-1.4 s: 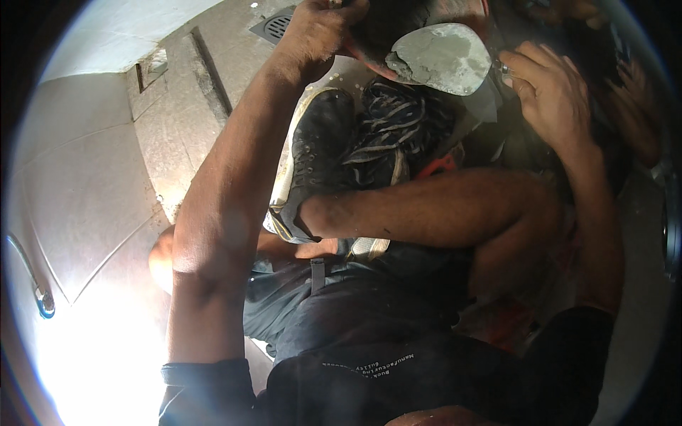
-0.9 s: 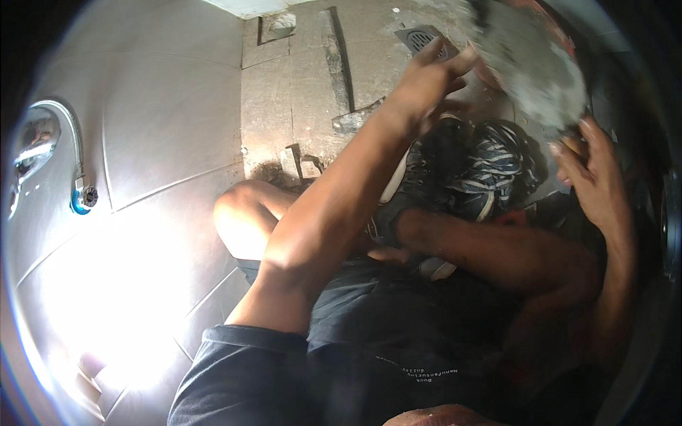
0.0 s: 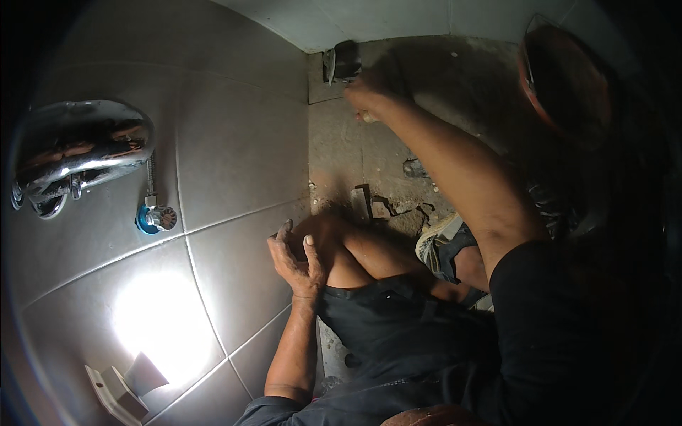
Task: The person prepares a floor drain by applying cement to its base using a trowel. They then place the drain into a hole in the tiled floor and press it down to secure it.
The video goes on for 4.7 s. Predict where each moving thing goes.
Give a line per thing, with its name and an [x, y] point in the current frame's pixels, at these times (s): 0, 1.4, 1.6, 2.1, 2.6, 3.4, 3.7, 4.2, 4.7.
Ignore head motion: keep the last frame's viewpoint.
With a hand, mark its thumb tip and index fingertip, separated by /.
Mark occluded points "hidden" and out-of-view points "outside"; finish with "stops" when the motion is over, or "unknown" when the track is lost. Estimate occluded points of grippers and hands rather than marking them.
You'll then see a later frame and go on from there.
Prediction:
steel trowel with wooden handle: [346, 67] [332, 62] stops
right hand: [349, 105]/[352, 101] [342, 75]/[351, 76] [337, 74]/[347, 76] [331, 69]/[337, 70] [326, 63]/[337, 57] [334, 60]/[343, 59] [340, 68]/[351, 68] [353, 48]/[361, 47] [341, 48]/[347, 44]

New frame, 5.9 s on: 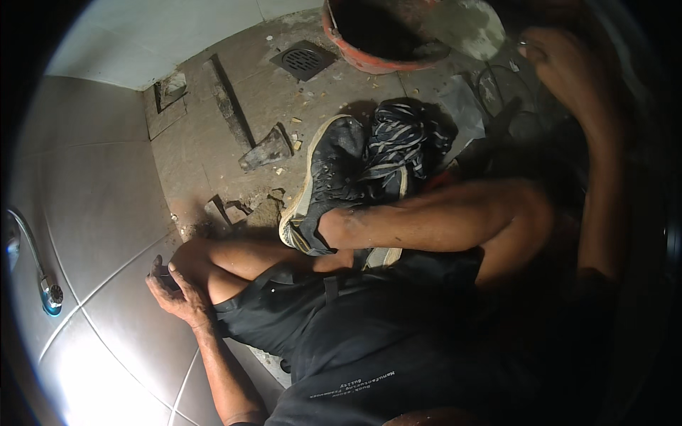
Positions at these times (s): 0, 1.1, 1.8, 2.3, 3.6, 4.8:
steel trowel with wooden handle: [476, 31] [426, 32] [220, 65] [176, 89] [174, 91] [277, 38]
red plastic cement bucket: [388, 23] [389, 23] [373, 47] stops
left hand: [171, 264]/[160, 258] [385, 63]/[348, 47] [199, 267]/[175, 251] [192, 261]/[175, 249] stops
right hand: [533, 47]/[533, 36] [455, 1]/outside [257, 41]/[263, 34] [199, 62]/[212, 63] [187, 61]/[191, 51] [324, 22]/[321, 14]

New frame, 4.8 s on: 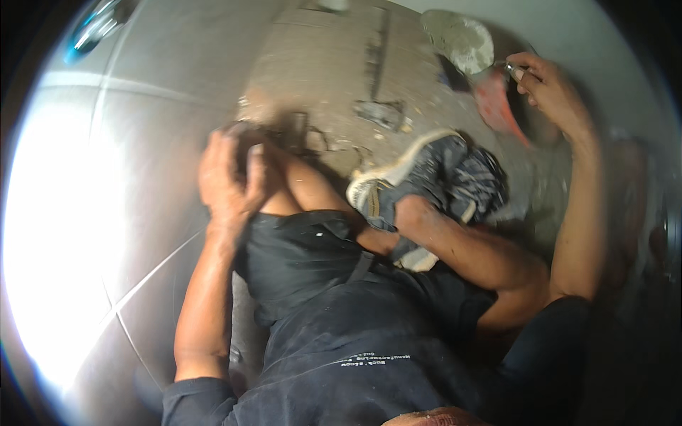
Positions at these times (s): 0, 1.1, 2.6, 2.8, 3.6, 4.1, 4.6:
steel trowel with wooden handle: [471, 49] [539, 126] outside [364, 3] [431, 91] [410, 127] [399, 129]
left hand: [252, 148]/[245, 126] [505, 118]/[486, 89] [243, 155]/[234, 131] [240, 158]/[232, 133] [273, 117]/[255, 96] [324, 11]/outside [322, 12]/[325, 5]
right hand: [513, 72]/[509, 63] [571, 130]/[572, 129] [378, 1]/[381, 12] [377, 2]/[379, 15] [435, 131]/[435, 145] [402, 185]/[401, 175] [395, 186]/[394, 180]

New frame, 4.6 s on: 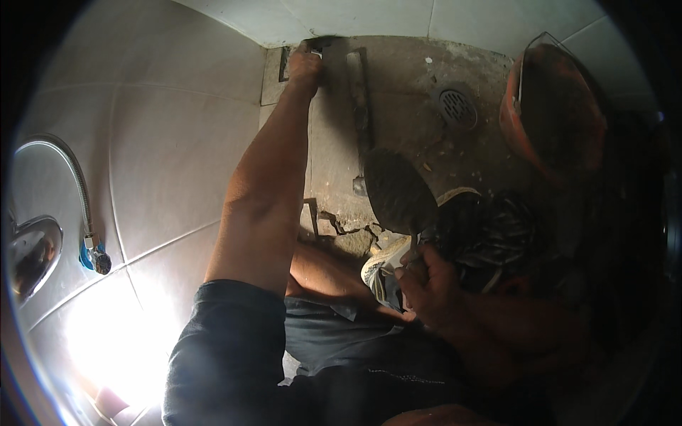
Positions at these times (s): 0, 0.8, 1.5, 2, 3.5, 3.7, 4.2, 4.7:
steel trowel with wooden handle: [404, 204] [405, 204] [404, 204] [403, 204] [564, 139] [558, 116] [568, 121] [370, 66]
left hand: [317, 63]/[317, 54] [326, 51]/[328, 54] [322, 58]/[323, 57] [319, 64]/[326, 58] [530, 159]/[493, 80] [529, 157]/[484, 75] [511, 166]/[458, 87] [293, 182]/[274, 164]
right hand: [399, 274]/[403, 261] [399, 274]/[407, 260] [398, 273]/[407, 260] [398, 273]/[407, 261] [602, 152]/[597, 141] [597, 142]/[593, 130] [599, 162]/[603, 141] [421, 93]/[434, 87]

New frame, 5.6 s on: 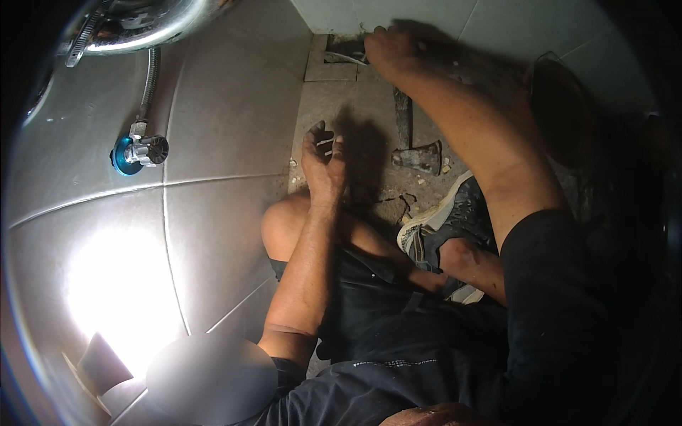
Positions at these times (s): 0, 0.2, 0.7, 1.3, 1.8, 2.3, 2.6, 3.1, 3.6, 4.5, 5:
steel trowel with wooden handle: [347, 56] [345, 52] [350, 46] [353, 49] [325, 48] [317, 47] [311, 52] [524, 100] [479, 167] [473, 173] [474, 175]
left hand: [339, 139]/[323, 125] [340, 139]/[324, 124] [339, 139]/[323, 124] [341, 140]/[324, 126] [341, 145]/[326, 128] [342, 147]/[328, 127] [340, 152]/[330, 128] [342, 139]/[327, 117] [349, 47]/[333, 43] [359, 45]/[355, 40] [356, 53]/[345, 45]
right hand: [378, 49]/[376, 46] [378, 57]/[376, 52] [377, 54]/[376, 49] [354, 64]/[357, 63] [309, 58]/[315, 60] [309, 53]/[312, 56] [302, 67]/[312, 65] [510, 162]/[509, 143] [482, 220]/[490, 201] [480, 235]/[489, 200] [474, 237]/[484, 211]

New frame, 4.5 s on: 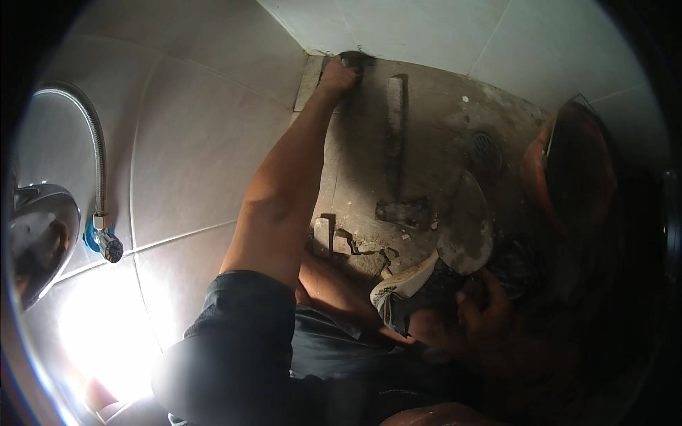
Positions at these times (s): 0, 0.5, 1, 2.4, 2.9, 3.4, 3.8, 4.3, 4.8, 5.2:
steel trowel with wooden handle: [466, 231] [467, 233] [464, 232] [455, 233] [569, 234] [576, 201] stops
square metal floor drain: [484, 151] [484, 151] [484, 151] [484, 151] [484, 151] [484, 151] [484, 151] [484, 151] [476, 143] [494, 170]
left hand: [359, 69]/[356, 62] [358, 76]/[348, 64] [348, 86]/[337, 56] [372, 110]/[372, 75] [415, 160]/[410, 161] [503, 289]/[523, 275] [496, 265]/[496, 252] [455, 303]/[458, 297] [468, 136]/[455, 140] [475, 163]/[475, 155]
right hand: [458, 303]/[474, 270] [450, 308]/[469, 278] [459, 298]/[469, 270] [459, 299]/[464, 269] [544, 290]/[538, 263] [592, 248]/[577, 234] [550, 243]/[547, 235] [542, 248]/[542, 236] [593, 268]/[577, 248] [601, 239]/[616, 239]

